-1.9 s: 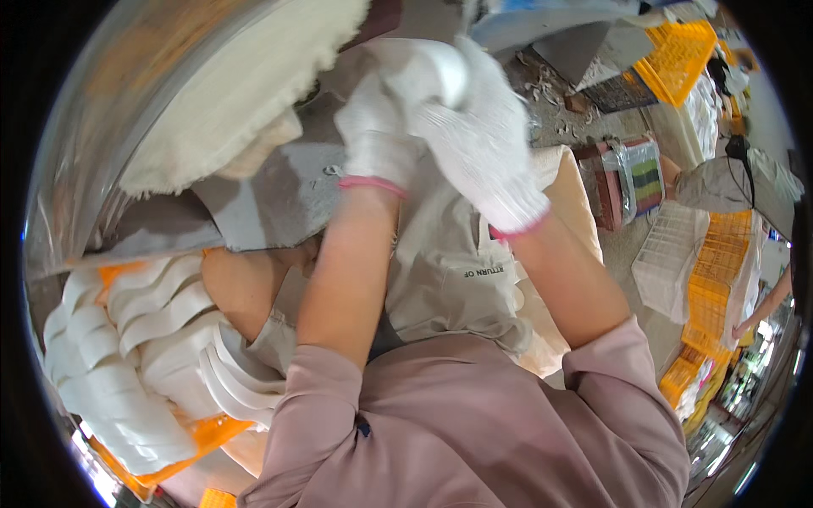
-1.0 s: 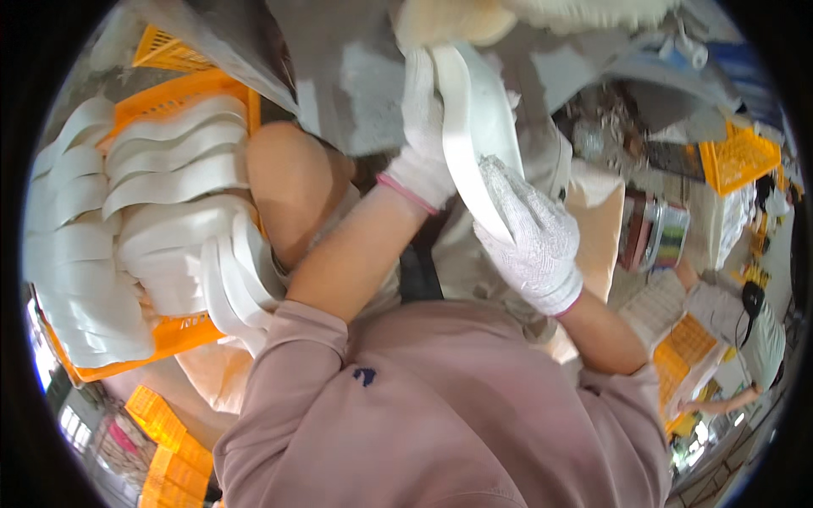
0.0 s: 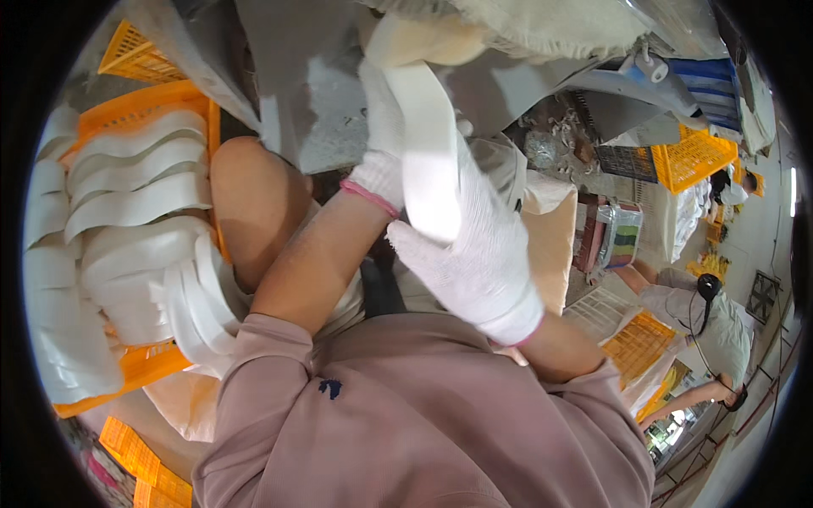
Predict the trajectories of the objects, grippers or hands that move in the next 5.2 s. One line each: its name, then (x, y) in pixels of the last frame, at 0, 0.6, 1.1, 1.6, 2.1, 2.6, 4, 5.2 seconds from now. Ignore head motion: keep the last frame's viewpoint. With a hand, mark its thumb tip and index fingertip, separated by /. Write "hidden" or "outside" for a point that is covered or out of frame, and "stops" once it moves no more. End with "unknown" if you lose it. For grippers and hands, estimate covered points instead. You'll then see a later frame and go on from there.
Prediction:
white shoe sole: (429, 146) (410, 92) (440, 184) (456, 165) (425, 147) (420, 180) hidden hidden
white shoe sole: (182, 324) (182, 324) (182, 324) (182, 324) (182, 324) hidden (488, 244) (446, 158)
white shoe sole: (218, 292) (218, 292) (218, 292) (218, 292) (218, 292) hidden (150, 295) (149, 265)
left hand: (371, 73)/(433, 85) (397, 70)/(414, 76) (400, 68)/(421, 67) (388, 76)/(421, 74) (366, 73)/(390, 70) (366, 140)/(375, 123) (177, 285)/(124, 252) (457, 126)/(454, 117)
right hand: (410, 216)/(428, 174) (387, 135)/(426, 105) (398, 168)/(409, 118) (496, 229)/(513, 181) (424, 188)/(460, 145) (463, 263)/(478, 216) (576, 282)/(572, 261) (480, 123)/(498, 94)

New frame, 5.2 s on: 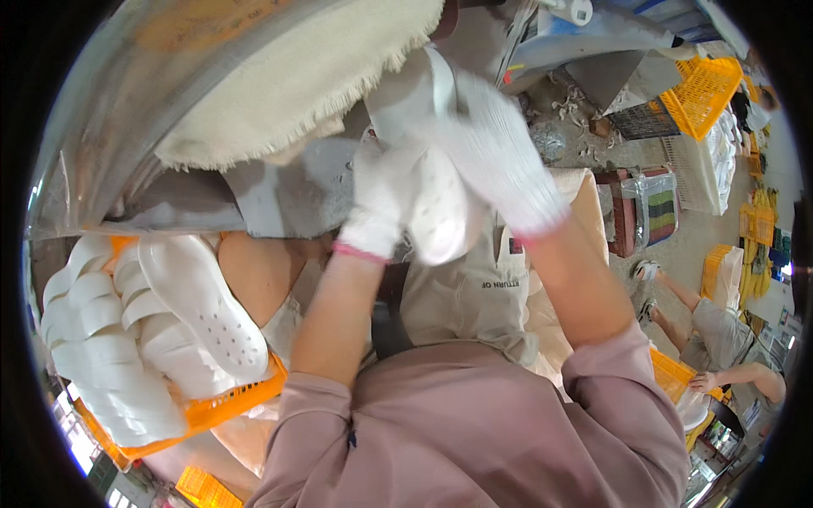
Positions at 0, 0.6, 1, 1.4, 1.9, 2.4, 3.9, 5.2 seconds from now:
white shoe sole: (429, 159) (379, 169) (431, 117) (372, 142) (370, 135) (411, 205) (358, 130) (365, 128)
left hand: (418, 128)/(421, 121) (375, 151)/(367, 137) (400, 108)/(422, 106) (314, 107)/(353, 89) (358, 123)/(375, 114) (349, 114)/(381, 112) (312, 124)/(318, 116) (353, 111)/(375, 98)
right hand: (429, 118)/(447, 86) (414, 81)/(435, 63) (471, 185)/(449, 151) (371, 180)/(366, 155) (374, 176)/(374, 169) (341, 232)/(347, 185) (317, 170)/(338, 144) (361, 198)/(363, 181)

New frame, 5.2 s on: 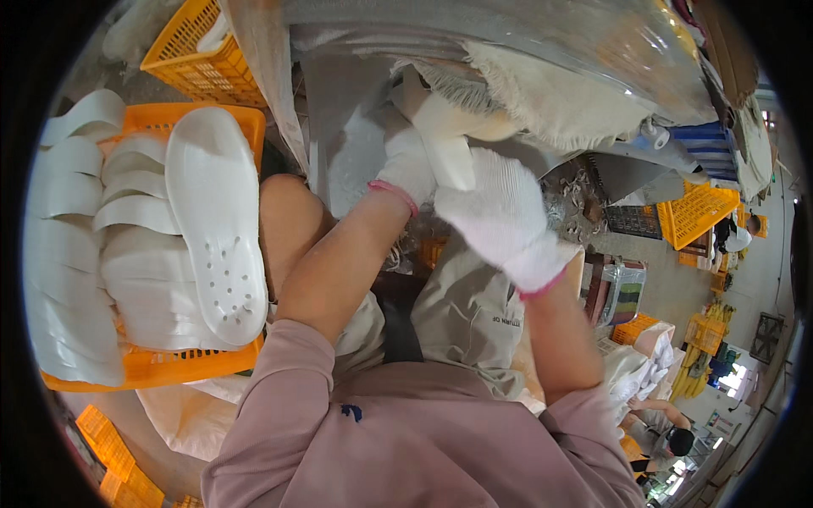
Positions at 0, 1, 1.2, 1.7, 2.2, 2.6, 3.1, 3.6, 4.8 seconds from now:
white shoe sole: (445, 146) (460, 213) (476, 243) (459, 224) (492, 230) hidden hidden hidden hidden
white shoe sole: hidden hidden hidden hidden hidden (193, 334) (361, 396) (524, 263) (541, 193)
white shoe sole: (217, 225) (217, 225) (217, 225) (217, 225) (217, 225) (211, 229) (270, 343) (204, 274) (204, 274)
left hand: (435, 125)/(453, 123) (415, 121)/(435, 118) (413, 159)/(453, 156) (402, 126)/(437, 121) (433, 196)/(427, 182) (175, 193)/(176, 181) (239, 305)/(247, 278) (325, 244)/(304, 207) (517, 146)/(511, 137)
right hand: (449, 210)/(456, 196) (452, 257)/(463, 218) (473, 331)/(486, 286) (451, 293)/(478, 252) (486, 330)/(505, 301) (506, 312)/(512, 298) (406, 397)/(392, 302) (577, 318)/(582, 292) (538, 214)/(565, 186)

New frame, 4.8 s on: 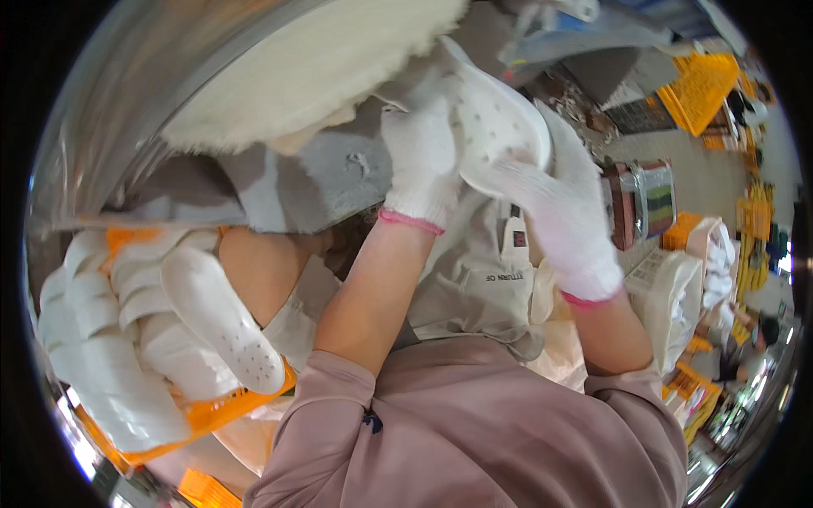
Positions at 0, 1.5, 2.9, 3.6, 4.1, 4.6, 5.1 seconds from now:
white shoe sole: (489, 121) (374, 148) (368, 173) (371, 151) (388, 180) (439, 182) hidden
white shoe sole: (221, 317) (221, 317) (221, 317) (221, 317) (221, 317) (221, 317) (273, 322)
left hand: (440, 84)/(437, 77) (329, 99)/(356, 82) (325, 121)/(362, 110) (330, 133)/(351, 122) (338, 115)/(378, 102) (349, 164)/(364, 168) (248, 294)/(227, 295)
right hand: (480, 148)/(514, 102) (385, 181)/(373, 168) (350, 229)/(359, 179) (333, 198)/(357, 150) (424, 247)/(430, 236) (511, 247)/(505, 215) (495, 246)/(492, 219)

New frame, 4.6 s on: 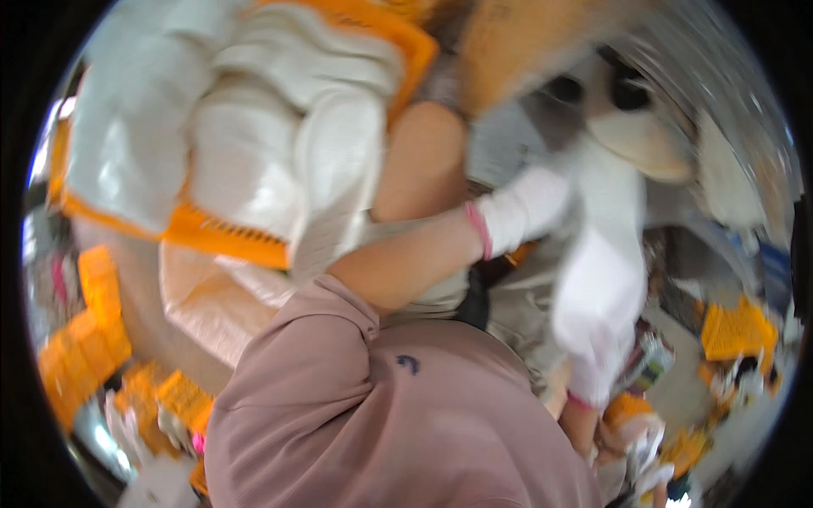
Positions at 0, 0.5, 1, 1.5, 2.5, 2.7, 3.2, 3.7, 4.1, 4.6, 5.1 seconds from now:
white shoe sole: (335, 178) (374, 211) (542, 315) (662, 232) (660, 189) (634, 155) (629, 205) (592, 170) (598, 156) (582, 198) (588, 174)
left hand: (571, 170)/(563, 179) (381, 167)/(349, 145) (539, 273)/(564, 229) (639, 160)/(641, 159) (639, 143)/(633, 139) (579, 106)/(573, 111) (634, 171)/(630, 169) (586, 115)/(601, 131) (598, 173)/(598, 160) (592, 101)/(595, 127) (568, 99)/(593, 120)
right hand: (600, 320)/(610, 296) (579, 308)/(592, 289) (585, 316)/(581, 287) (659, 277)/(665, 259) (662, 224)/(685, 221) (661, 187)/(665, 181) (631, 242)/(655, 218) (585, 205)/(601, 181) (590, 161)/(597, 162) (566, 176)/(570, 148) (568, 182)/(597, 162)

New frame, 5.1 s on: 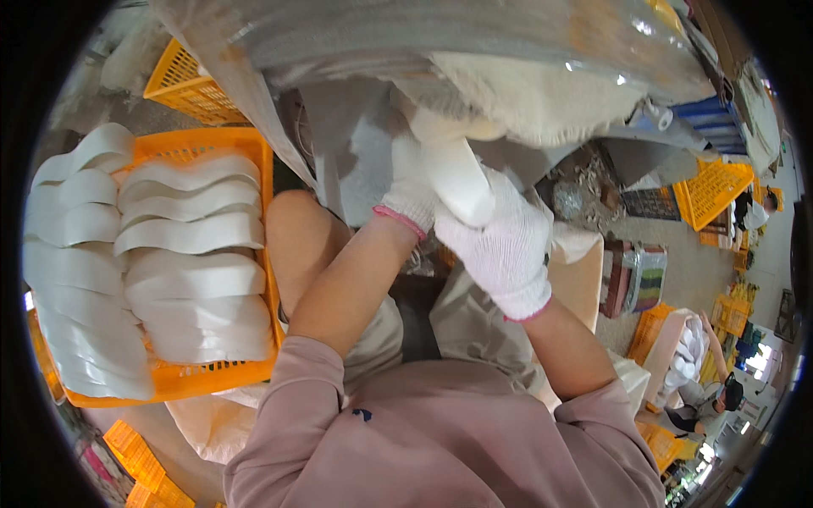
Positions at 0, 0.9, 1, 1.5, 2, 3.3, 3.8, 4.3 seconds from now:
white shoe sole: (457, 175) (464, 201) (459, 183) (487, 215) (487, 228) hidden hidden hidden
white shoe sole: (188, 235) (188, 235) (188, 235) (188, 235) (188, 235) (187, 223) (172, 215) (190, 225)
left hand: (412, 111)/(449, 113) (428, 126)/(446, 131) (428, 118)/(445, 119) (432, 136)/(491, 133) (418, 129)/(461, 129) (258, 213)/(252, 192) (231, 246)/(242, 205) (235, 267)/(251, 230)
right hand: (436, 200)/(454, 163) (461, 261)/(482, 236) (457, 241)/(472, 224) (495, 287)/(501, 257) (485, 278)/(480, 261) (511, 274)/(511, 249) (470, 298)/(472, 280) (323, 308)/(320, 276)

